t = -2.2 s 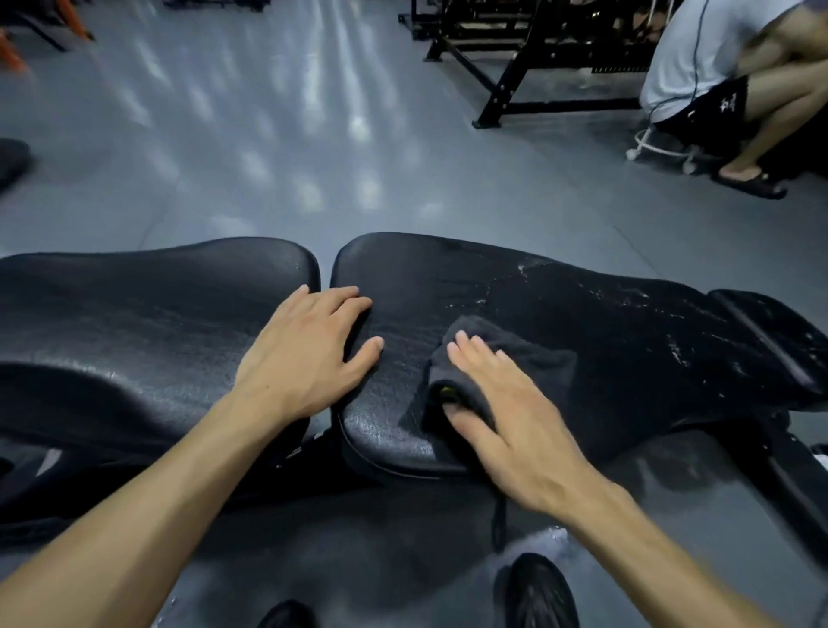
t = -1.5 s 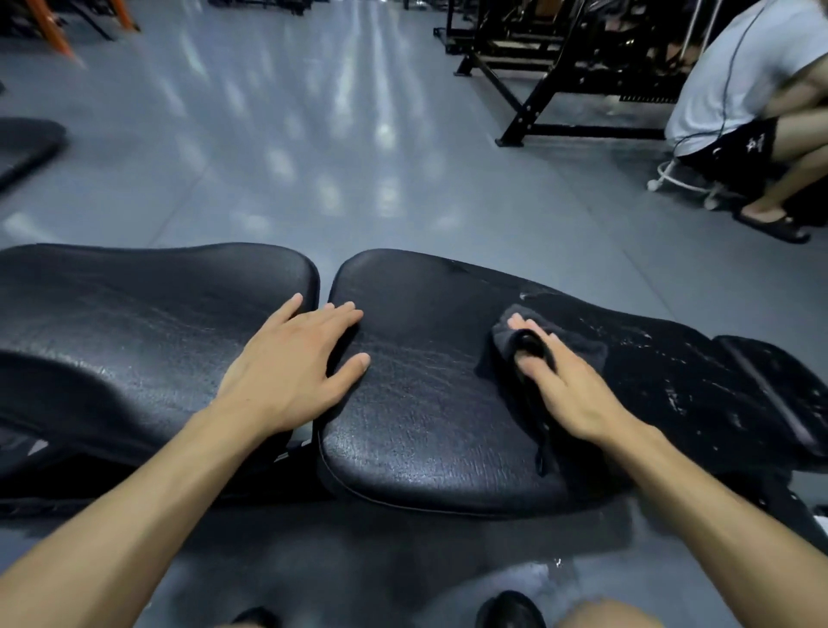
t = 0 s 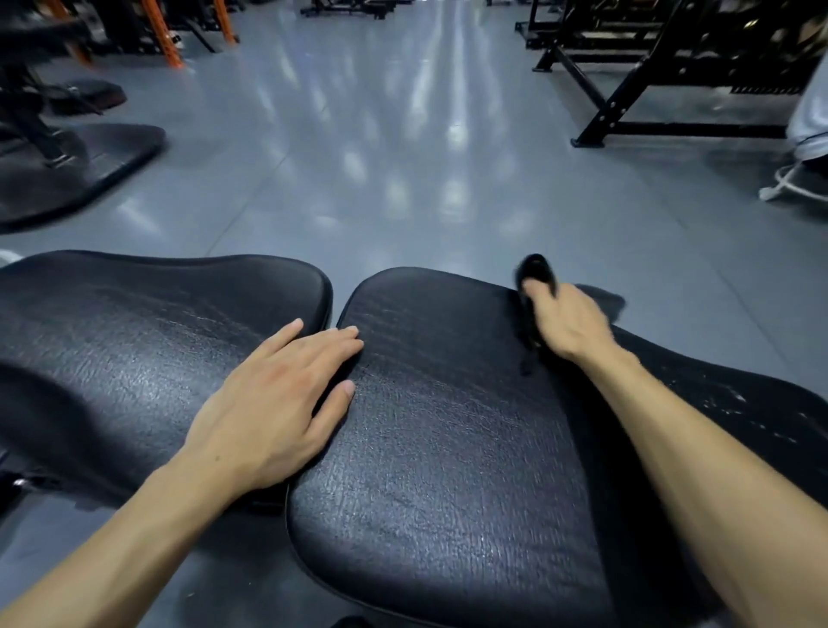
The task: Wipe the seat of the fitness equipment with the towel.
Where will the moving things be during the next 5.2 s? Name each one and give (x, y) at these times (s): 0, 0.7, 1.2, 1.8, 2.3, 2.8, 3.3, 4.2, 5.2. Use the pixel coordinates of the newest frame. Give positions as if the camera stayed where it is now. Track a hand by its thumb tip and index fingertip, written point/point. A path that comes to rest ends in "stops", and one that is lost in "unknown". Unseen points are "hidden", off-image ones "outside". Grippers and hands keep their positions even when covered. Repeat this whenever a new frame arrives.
dark gray towel with yellow lining: (559, 295) (588, 310) (640, 345) (614, 350) (486, 351) (536, 304) (380, 389) (423, 506) (763, 624)
left hand: (349, 381)/(357, 344) (349, 381)/(360, 346) (348, 382)/(360, 345) (347, 382)/(355, 347) (345, 382)/(355, 347) (343, 378)/(357, 334) (279, 344)/(303, 306) (272, 419)/(303, 394) (626, 532)/(659, 516)
right hand: (530, 283)/(534, 303) (560, 300)/(561, 298) (613, 339)/(600, 320) (584, 356)/(572, 316) (465, 372)/(433, 324) (499, 295)/(500, 268) (395, 431)/(337, 420) (399, 564)/(336, 508) outside/(686, 544)

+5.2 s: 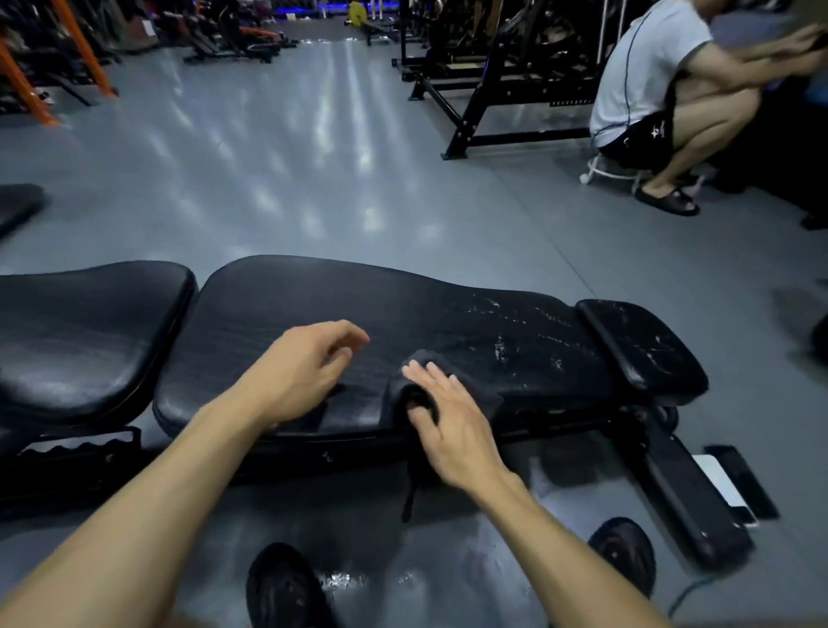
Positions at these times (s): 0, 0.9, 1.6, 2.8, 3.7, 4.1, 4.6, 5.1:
dark gray towel with yellow lining: (437, 391) (516, 364) (430, 359) (468, 287) (478, 374) (696, 369) (652, 447) (551, 374)
left hand: (343, 350)/(364, 341) (382, 307)/(397, 303) (345, 329)/(360, 327) (344, 300)/(365, 303) (357, 345)/(389, 350) (394, 368)/(433, 378) (436, 363)/(451, 368) (441, 350)/(444, 345)
right hand: (415, 404)/(406, 366) (486, 349)/(491, 334) (389, 361)/(397, 326) (444, 277)/(445, 265) (455, 382)/(437, 362) (700, 321)/(685, 340) (660, 410)/(645, 426) (509, 383)/(534, 347)

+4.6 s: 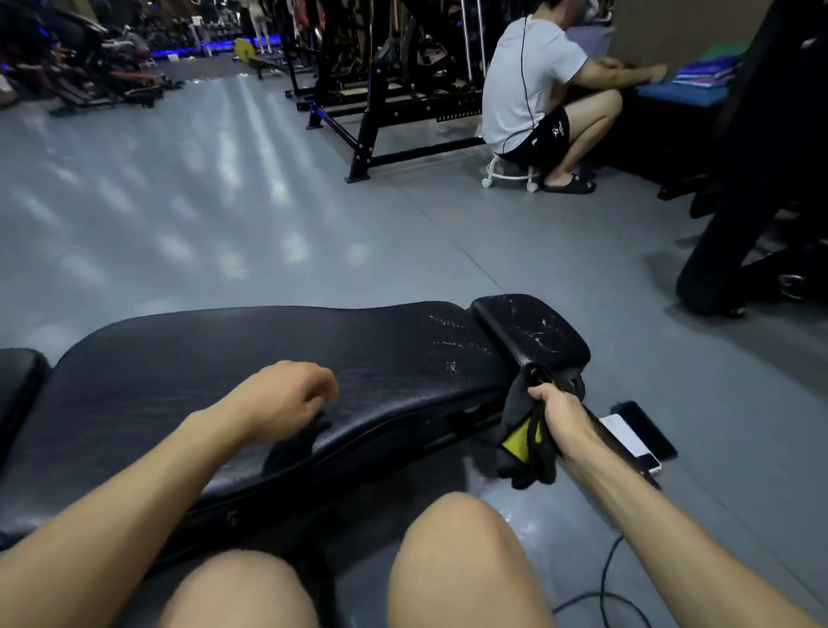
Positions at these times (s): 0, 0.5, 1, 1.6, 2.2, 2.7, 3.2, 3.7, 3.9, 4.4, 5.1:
dark gray towel with yellow lining: (528, 427) (438, 378) (448, 368) (463, 329) (424, 305) (421, 310) (426, 325) (469, 376) (481, 357) (475, 325) (490, 356)
left hand: (313, 396)/(333, 397) (327, 379)/(335, 373) (326, 383)/(334, 373) (327, 382)/(335, 372) (332, 381)/(337, 370) (333, 380)/(337, 370) (330, 380)/(329, 375) (329, 379)/(328, 377) (330, 380)/(329, 378) (338, 378)/(342, 360) (352, 401)/(345, 373)
right hand: (527, 392)/(520, 409) (400, 397)/(421, 356) (416, 381)/(426, 346) (439, 326)/(452, 304) (398, 301)/(401, 291) (389, 307)/(389, 294) (393, 326)/(393, 307) (441, 382)/(446, 347) (458, 354)/(460, 330) (444, 327)/(456, 301) (486, 375)/(469, 345)

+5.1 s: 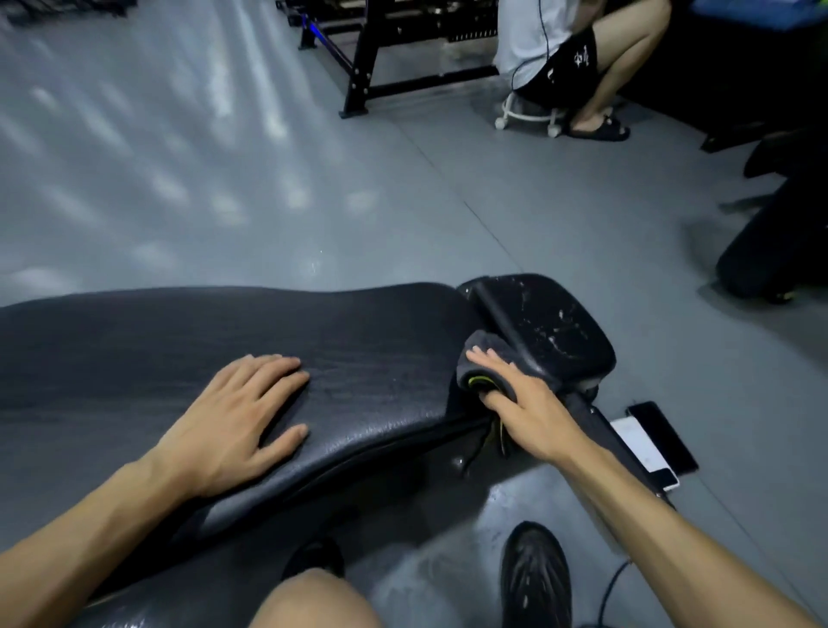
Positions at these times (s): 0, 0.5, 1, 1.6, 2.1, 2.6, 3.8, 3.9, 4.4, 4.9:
dark gray towel with yellow lining: (492, 369) (682, 375) (623, 398) (540, 315) (523, 296) (506, 276) (562, 281) (579, 303) (576, 297) (602, 330)
left hand: (302, 430)/(299, 384) (406, 394)/(403, 365) (455, 358)/(452, 343) (458, 347)/(460, 331) stops
right hand: (486, 394)/(465, 352) (695, 353)/(670, 356) (623, 386)/(612, 372) (499, 317)/(499, 285) (487, 303)/(482, 273) (476, 272)/(470, 262) (531, 278)/(528, 259) (559, 292)/(560, 271) (541, 285)/(547, 264) (566, 321)/(564, 296)

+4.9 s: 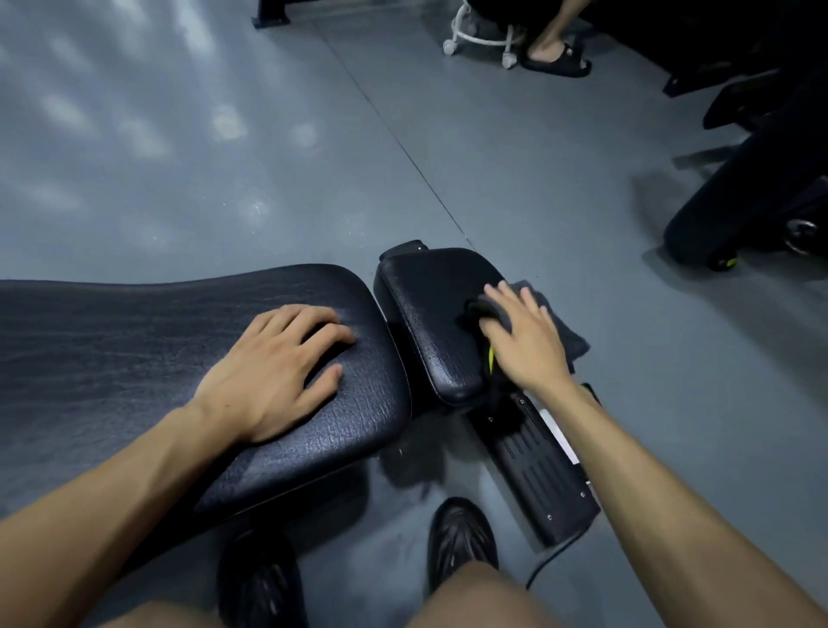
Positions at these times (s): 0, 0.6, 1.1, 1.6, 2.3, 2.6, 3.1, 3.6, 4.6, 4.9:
dark gray towel with yellow lining: (528, 330) (489, 345) (485, 322) (474, 397) (474, 384) (471, 376) (535, 436) (534, 369) (508, 297) (503, 301)
right hand: (485, 319)/(487, 284) (435, 338)/(444, 296) (459, 303)/(460, 266) (438, 484)/(430, 402) (426, 413)/(426, 357) (421, 409)/(421, 351) (559, 410)/(578, 391) (560, 339)/(578, 351) (482, 259)/(503, 290) (482, 279)/(509, 298)

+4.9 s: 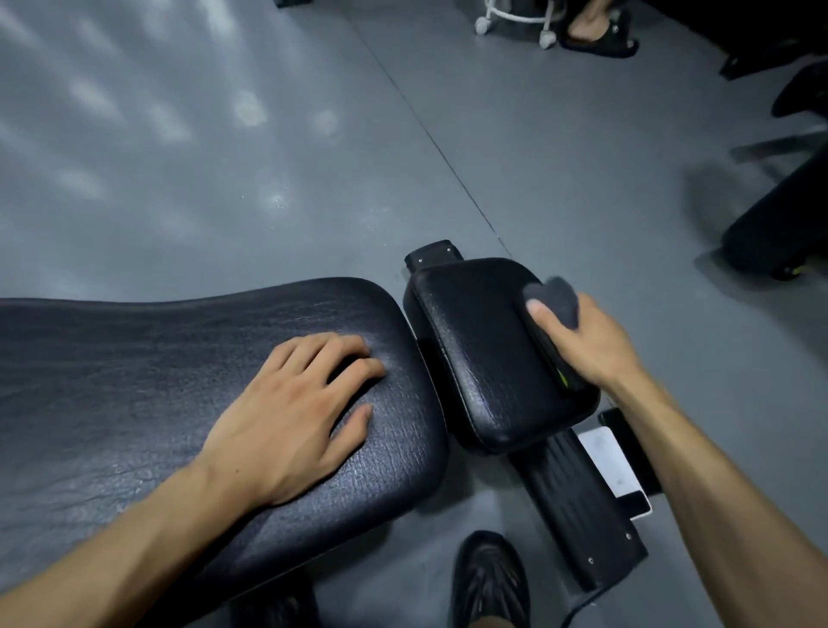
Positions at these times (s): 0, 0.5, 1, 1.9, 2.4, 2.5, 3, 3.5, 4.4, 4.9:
dark gray towel with yellow lining: (554, 324) (530, 281) (458, 252) (402, 277) (442, 350) (450, 367) (486, 271) (390, 278) (491, 468) (518, 329)
left hand: (362, 409)/(372, 375) (366, 407)/(374, 373) (366, 405)/(374, 372) (366, 405)/(374, 370) (365, 406)/(371, 371) (366, 406)/(372, 372) (367, 405)/(373, 371) (365, 403)/(371, 369) (301, 472)/(338, 418) (181, 504)/(222, 406)
right hand: (533, 300)/(557, 318) (507, 251)/(517, 284) (418, 248)/(451, 259) (403, 300)/(407, 286) (446, 408)/(459, 389) (457, 430)/(467, 410) (473, 248)/(482, 250) (395, 292)/(406, 287) (501, 533)/(535, 503) (500, 272)/(488, 292)

